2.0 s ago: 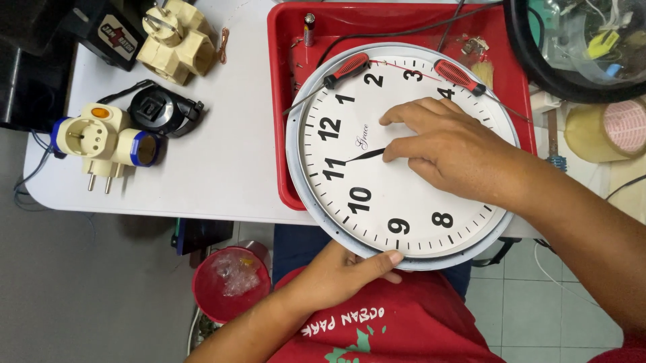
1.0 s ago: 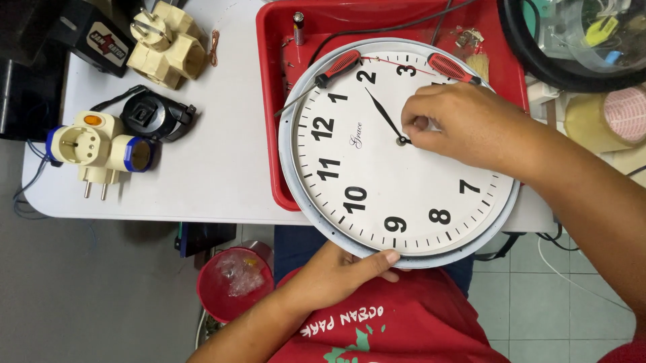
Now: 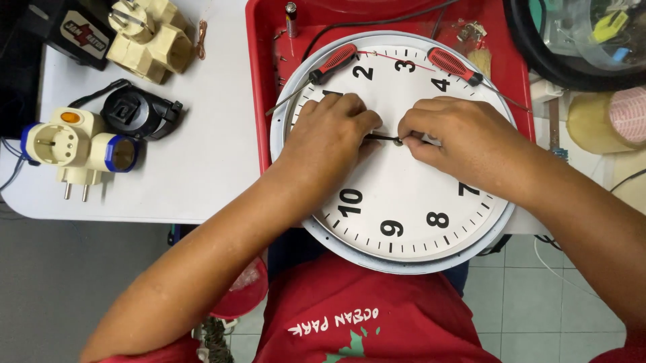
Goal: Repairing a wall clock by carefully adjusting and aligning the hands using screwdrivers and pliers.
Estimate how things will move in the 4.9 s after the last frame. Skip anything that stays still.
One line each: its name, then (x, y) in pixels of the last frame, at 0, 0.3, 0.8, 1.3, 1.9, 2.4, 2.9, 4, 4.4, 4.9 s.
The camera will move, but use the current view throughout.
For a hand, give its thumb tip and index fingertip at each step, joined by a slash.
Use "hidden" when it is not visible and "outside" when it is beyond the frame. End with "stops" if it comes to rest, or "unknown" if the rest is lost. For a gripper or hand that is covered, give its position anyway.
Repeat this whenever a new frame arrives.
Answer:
black clock minute hand with white back: (376, 137) (384, 138) (382, 118) (389, 129) (393, 134) (396, 136) (396, 138) (391, 139) (392, 137) (391, 132)
left hand: (372, 142)/(377, 123) (380, 137)/(381, 133) (371, 118)/(375, 114) (386, 128)/(384, 125) (386, 127)/(391, 130) (391, 134)/(385, 129) (390, 139)/(400, 133) (383, 145)/(382, 136) (384, 138)/(383, 137) (375, 129)/(379, 136)
right hand: (410, 140)/(407, 141) (412, 142)/(407, 139) (427, 134)/(417, 128) (423, 137)/(415, 128) (423, 138)/(412, 125) (414, 141)/(407, 137) (422, 151)/(409, 140) (426, 138)/(409, 132) (425, 138)/(410, 131) (420, 146)/(411, 131)

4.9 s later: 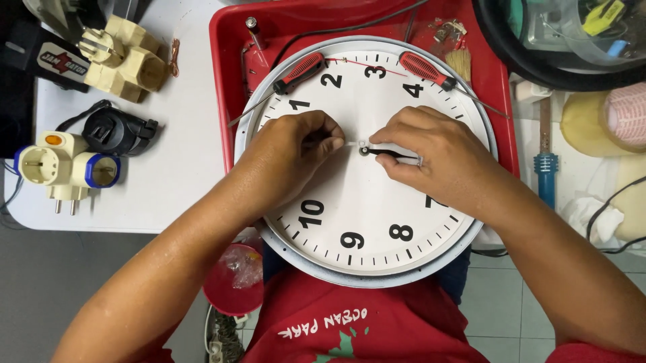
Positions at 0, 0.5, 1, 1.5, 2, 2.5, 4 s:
black clock minute hand with white back: (350, 144) (373, 160) (391, 194) (394, 198) (376, 207) (241, 179) (260, 188)
left hand: (334, 141)/(339, 149) (364, 170)/(365, 166) (388, 212)/(393, 204) (391, 214)/(398, 198) (366, 218)/(376, 206) (243, 188)/(239, 181) (256, 193)/(260, 190)
right hand: (381, 157)/(371, 143) (393, 164)/(393, 161) (397, 200)/(393, 193) (401, 206)/(395, 199) (489, 164)/(476, 160) (514, 147)/(500, 149) (399, 171)/(394, 154)

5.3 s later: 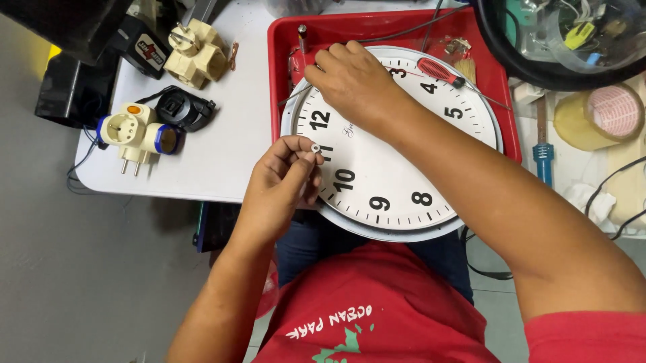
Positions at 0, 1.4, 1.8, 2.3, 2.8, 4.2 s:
black clock minute hand with white back: (315, 150) (398, 191) (411, 201) (413, 203) (414, 206) (406, 197)
left hand: (312, 154)/(314, 152) (395, 191)/(394, 195) (405, 203)/(406, 207) (408, 207)/(410, 209) (410, 211)/(414, 212) (408, 200)/(412, 202)
right hand: (336, 76)/(323, 81) (427, 206)/(404, 218) (427, 210)/(412, 216) (429, 204)/(409, 208) (427, 213)/(411, 217) (446, 210)/(420, 212)

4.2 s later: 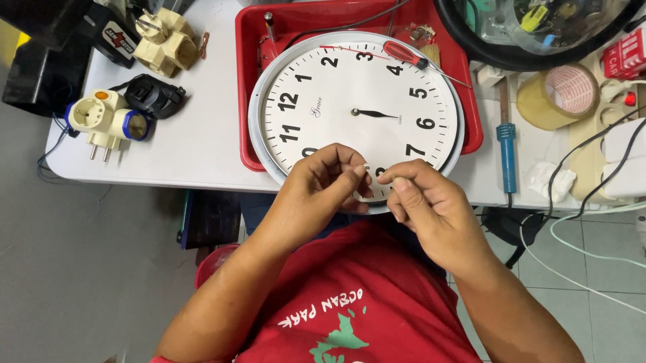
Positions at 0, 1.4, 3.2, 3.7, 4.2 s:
black clock minute hand with white back: (364, 168) (339, 152) (309, 107) stops
red and black screwdriver: hidden (485, 190) (372, 58) stops
left hand: (366, 170)/(371, 173) (334, 159)/(342, 157) (304, 109)/(312, 104) stops
right hand: (403, 179)/(380, 184) (406, 155)/(400, 144) unknown

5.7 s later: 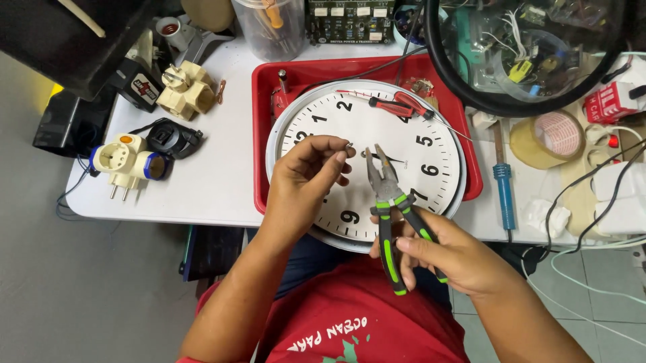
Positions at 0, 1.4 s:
black clock minute hand with white back: (348, 147) (362, 188)
green and black pliers: (396, 210) (390, 246)
left hand: (343, 155)/(349, 145) (356, 191)/(361, 183)
right hand: (392, 235)/(387, 242) (399, 278)/(375, 266)

